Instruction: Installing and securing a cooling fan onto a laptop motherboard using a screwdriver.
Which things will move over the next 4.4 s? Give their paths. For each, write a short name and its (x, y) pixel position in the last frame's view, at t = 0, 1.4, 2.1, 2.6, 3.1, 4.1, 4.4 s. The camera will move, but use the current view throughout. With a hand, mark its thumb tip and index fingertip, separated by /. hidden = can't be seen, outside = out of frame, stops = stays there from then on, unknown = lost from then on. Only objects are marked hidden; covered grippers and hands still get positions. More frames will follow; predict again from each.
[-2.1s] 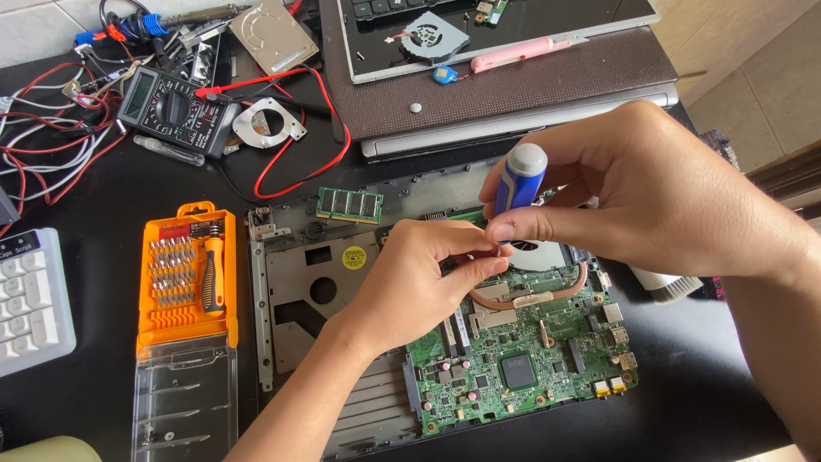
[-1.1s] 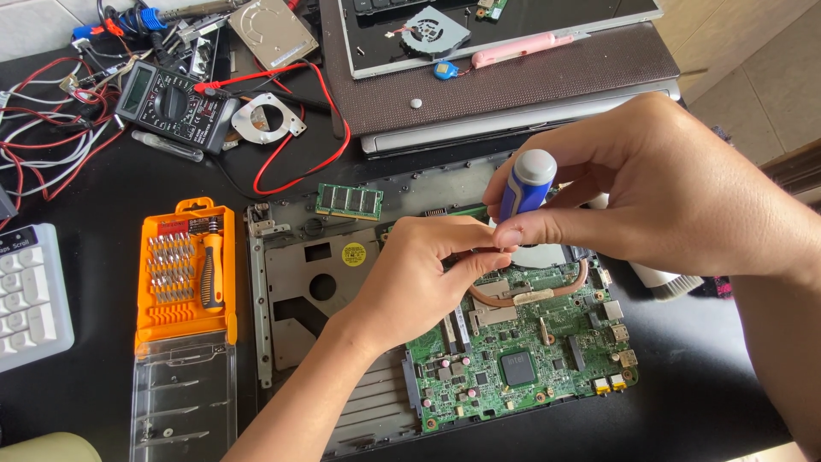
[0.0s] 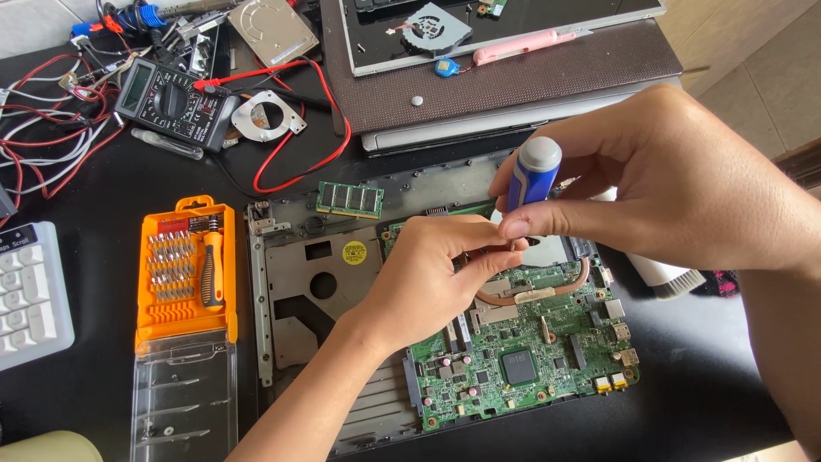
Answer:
blue screwdriver with grey cap: (527, 193) (529, 204) (551, 224) (541, 220) (548, 233) (553, 212) (544, 222)
left hand: (521, 255)/(526, 255) (520, 255)/(514, 267) (528, 263)/(527, 266) (531, 260)/(519, 269) (513, 256)/(531, 276) (530, 258)/(541, 248) (524, 258)/(490, 282)

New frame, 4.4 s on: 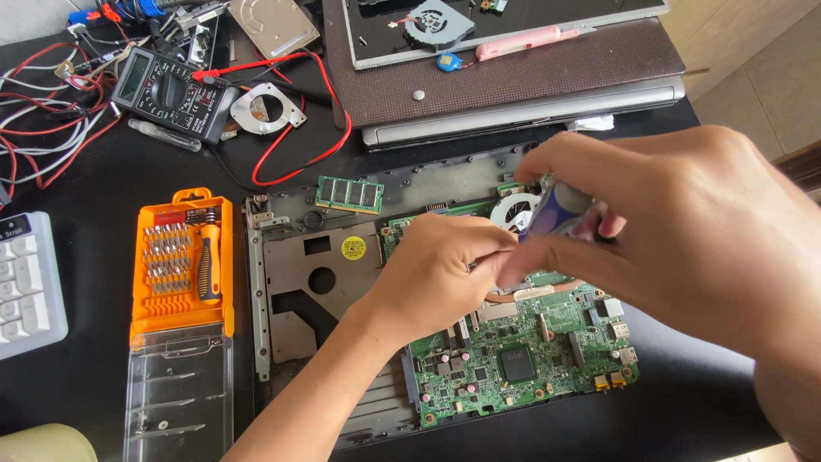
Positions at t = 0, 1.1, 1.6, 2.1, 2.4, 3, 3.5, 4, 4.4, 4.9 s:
blue screwdriver with grey cap: (546, 218) (541, 249) (554, 234) (542, 245) (551, 246) (575, 217) (566, 221) (576, 211) (568, 216) (574, 209)
left hand: (526, 255)/(491, 278) (481, 269)/(470, 292) (468, 305)/(476, 306) (465, 306)/(479, 293) (462, 308)/(477, 296) stops
right hand: (510, 267)/(534, 190) (530, 289)/(519, 245) (547, 240)/(517, 196) (521, 272)/(516, 235) (566, 258)/(544, 242) (530, 220)/(582, 231) (553, 235)/(529, 182) (532, 209)/(558, 157) (552, 238)/(545, 131) (535, 221)/(563, 157)

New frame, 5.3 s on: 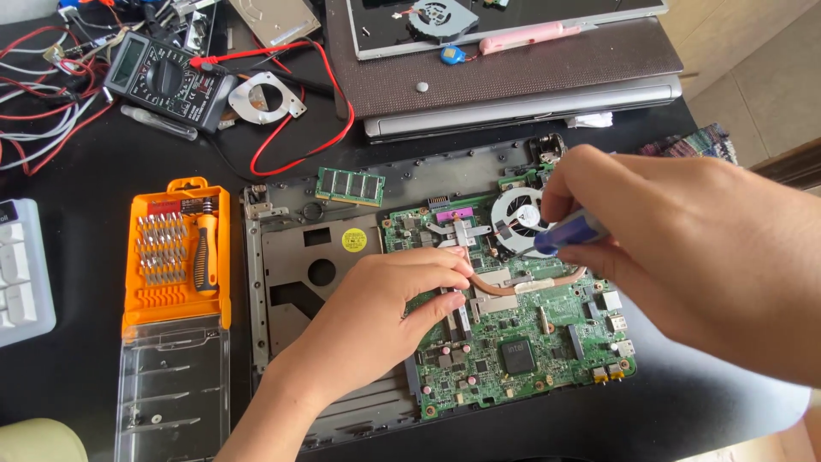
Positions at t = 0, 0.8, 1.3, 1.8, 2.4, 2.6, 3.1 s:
blue screwdriver with grey cap: (562, 235) (566, 228) (572, 198) (607, 130) outside outside outside
right hand: (565, 249)/(567, 213) (555, 257)/(564, 213) (518, 202)/(613, 210) (553, 164)/(583, 153) outside outside outside

